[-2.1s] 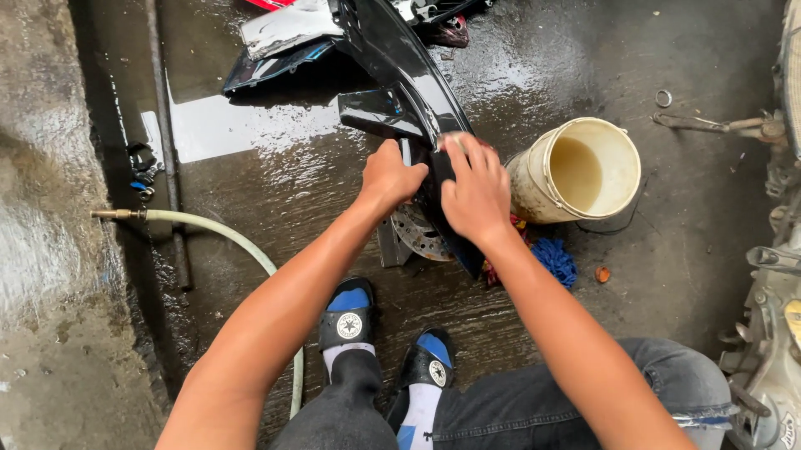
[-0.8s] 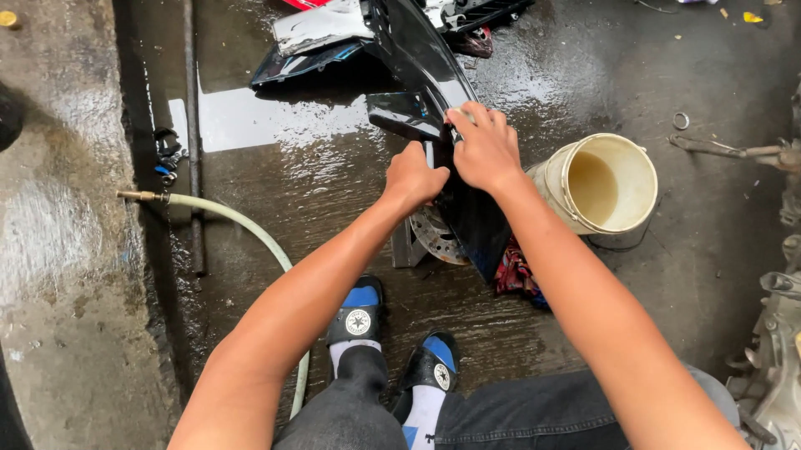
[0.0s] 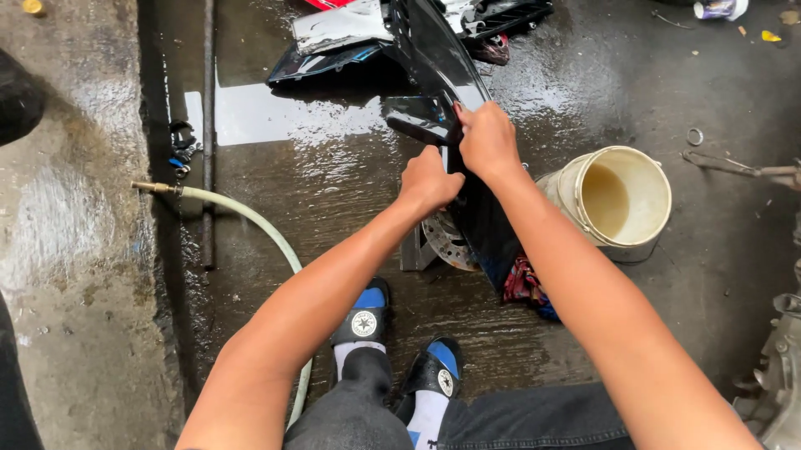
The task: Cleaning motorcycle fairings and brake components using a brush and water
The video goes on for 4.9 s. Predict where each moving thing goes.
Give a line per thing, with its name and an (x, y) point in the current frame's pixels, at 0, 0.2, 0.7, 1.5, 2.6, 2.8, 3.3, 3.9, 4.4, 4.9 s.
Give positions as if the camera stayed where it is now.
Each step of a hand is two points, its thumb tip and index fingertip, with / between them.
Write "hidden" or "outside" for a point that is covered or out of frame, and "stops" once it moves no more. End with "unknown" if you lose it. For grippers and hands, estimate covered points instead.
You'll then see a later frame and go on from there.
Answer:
long glossy black motorcycle fairing: (454, 94) (453, 95) (455, 98) (454, 98) (466, 112) stops
red sandpaper scrubbing pad: (459, 110) (457, 105) (458, 110) (463, 113) (500, 220) (495, 264) (497, 262) (512, 242) (520, 228) (523, 220)
right hand: (464, 125)/(456, 115) (450, 105)/(474, 116) (453, 114)/(476, 123) (487, 141)/(466, 115) (507, 264)/(486, 223) (506, 309)/(482, 271) (500, 315)/(488, 267) (507, 291)/(514, 237) (511, 278)/(523, 225) (514, 273)/(527, 219)

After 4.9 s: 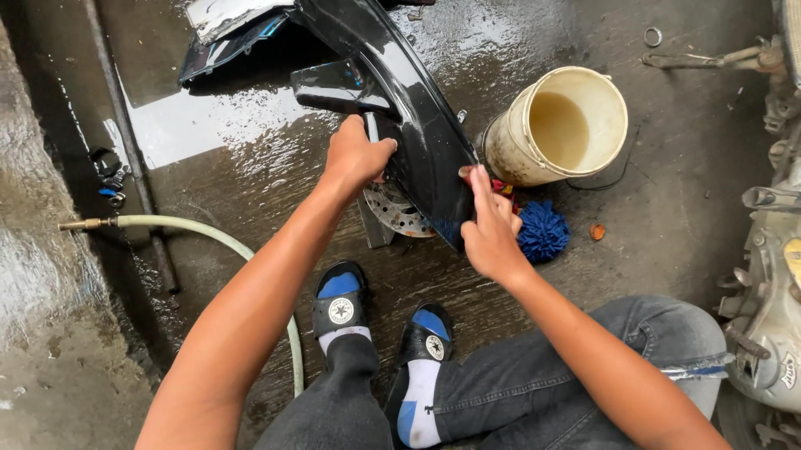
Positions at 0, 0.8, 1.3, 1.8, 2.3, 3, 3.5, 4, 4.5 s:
red sandpaper scrubbing pad: (471, 172) (466, 207) (465, 203) (457, 202) (450, 202) (456, 180) (449, 183) (454, 184) (456, 206)
right hand: (472, 228)/(475, 169) (467, 263)/(470, 202) (466, 260)/(467, 200) (463, 257)/(459, 199) (458, 256)/(452, 198) (451, 237)/(440, 182) (447, 239)/(433, 186) (454, 239)/(435, 185) (459, 268)/(442, 209)

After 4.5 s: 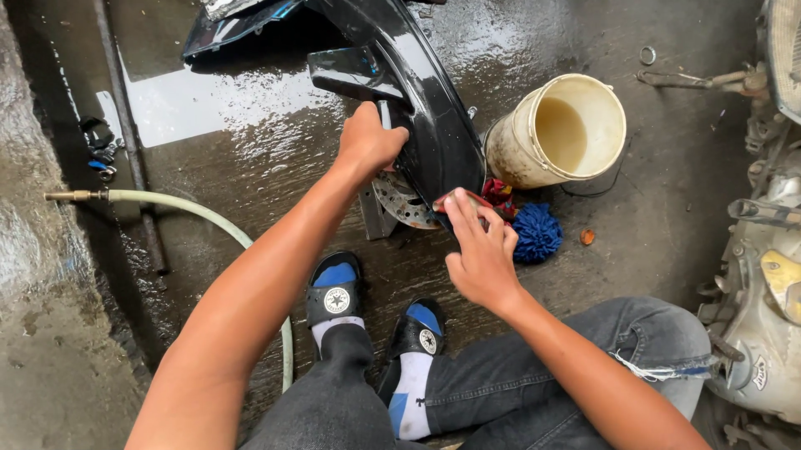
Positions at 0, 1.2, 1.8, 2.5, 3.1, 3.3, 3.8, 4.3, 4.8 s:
red sandpaper scrubbing pad: (462, 198) (457, 223) (473, 170) (461, 195) (461, 204) (455, 158) (450, 151) (466, 196) (444, 107)
right hand: (461, 258)/(448, 200) (457, 282)/(458, 220) (466, 225)/(476, 167) (464, 253)/(458, 194) (460, 261)/(442, 206) (448, 208)/(437, 156) (444, 201)/(433, 151) (471, 251)/(453, 198) (435, 155)/(426, 109)

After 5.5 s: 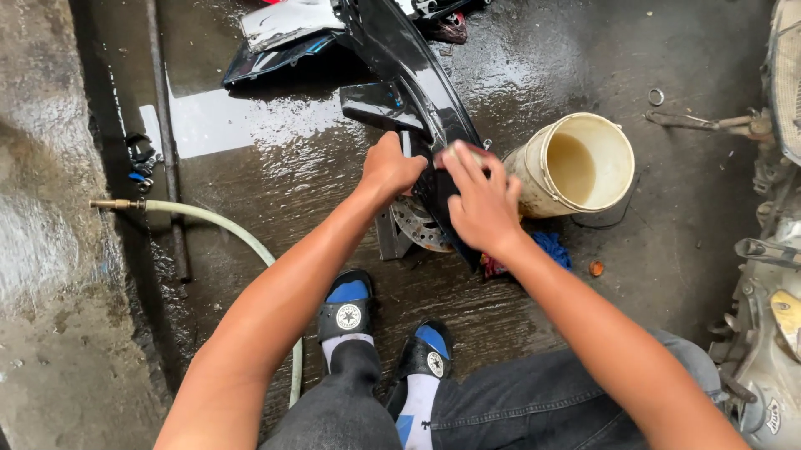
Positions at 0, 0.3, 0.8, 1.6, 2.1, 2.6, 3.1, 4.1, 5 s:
red sandpaper scrubbing pad: (463, 153) (472, 212) (456, 184) (404, 132) (402, 124) (422, 129) (457, 198) (460, 126) (454, 192)
left hand: (417, 159)/(401, 152) (420, 160)/(400, 149) (416, 162)/(401, 162) (409, 187)/(414, 189) (410, 185)/(413, 186) (407, 185)/(412, 188) (412, 171)/(390, 154) stops
right hand: (460, 202)/(446, 159) (476, 256)/(454, 214) (450, 232)/(438, 187) (421, 179)/(404, 133) (421, 158)/(397, 130) (434, 174)/(404, 135) (464, 248)/(436, 205) (447, 170)/(436, 132) (453, 246)/(427, 199)

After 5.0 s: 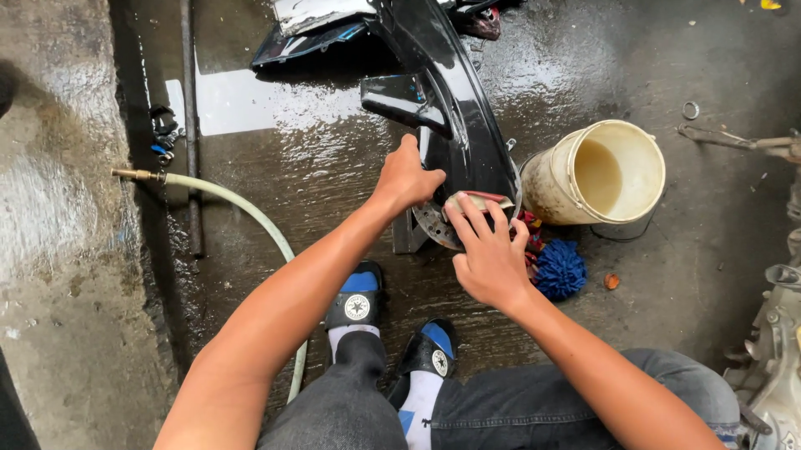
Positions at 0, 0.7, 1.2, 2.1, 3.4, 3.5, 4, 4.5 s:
long glossy black motorcycle fairing: (447, 84) (449, 84) (450, 87) (449, 85) (444, 80) (445, 79) (447, 79) (466, 86)
red sandpaper scrubbing pad: (478, 201) (485, 208) (487, 199) (495, 167) (492, 154) (490, 138) (488, 160) (512, 208)
left hand: (440, 176)/(419, 158) (440, 177)/(421, 159) (439, 177)/(421, 159) (443, 177)/(421, 157) (441, 176)/(420, 156) (442, 176)/(421, 157) (440, 177)/(419, 157) (517, 166)/(492, 161)
right hand: (471, 256)/(449, 206) (483, 259)/(464, 214) (479, 252)/(465, 204) (483, 214)/(474, 168) (481, 200)/(473, 157) (474, 181)/(468, 141) (478, 206)/(466, 167) (520, 214)/(524, 189)

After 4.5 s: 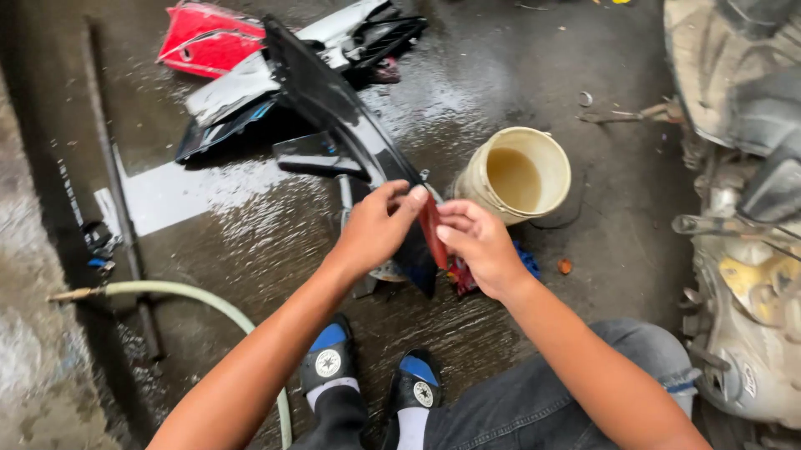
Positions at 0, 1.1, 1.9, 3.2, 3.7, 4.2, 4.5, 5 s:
long glossy black motorcycle fairing: (358, 134) (375, 137) (360, 144) (363, 137) (375, 147) (368, 151) (372, 129) (405, 118)
red sandpaper scrubbing pad: (432, 229) (416, 205) (401, 203) (402, 167) (463, 182) (447, 204) (437, 181) (493, 101)
left hand: (420, 192)/(405, 190) (416, 182)/(406, 189) (410, 193)/(394, 187) (395, 164)/(391, 156) (379, 152)/(334, 123) (364, 157)/(335, 157) (371, 132)/(334, 131) (383, 135)/(340, 115)
right hand: (439, 233)/(440, 208) (448, 157)/(433, 174) (518, 171)/(507, 177) (410, 136)/(395, 132) (457, 192)/(461, 179) (442, 212)/(439, 202) (436, 197)/(432, 184) (508, 116)/(508, 114)

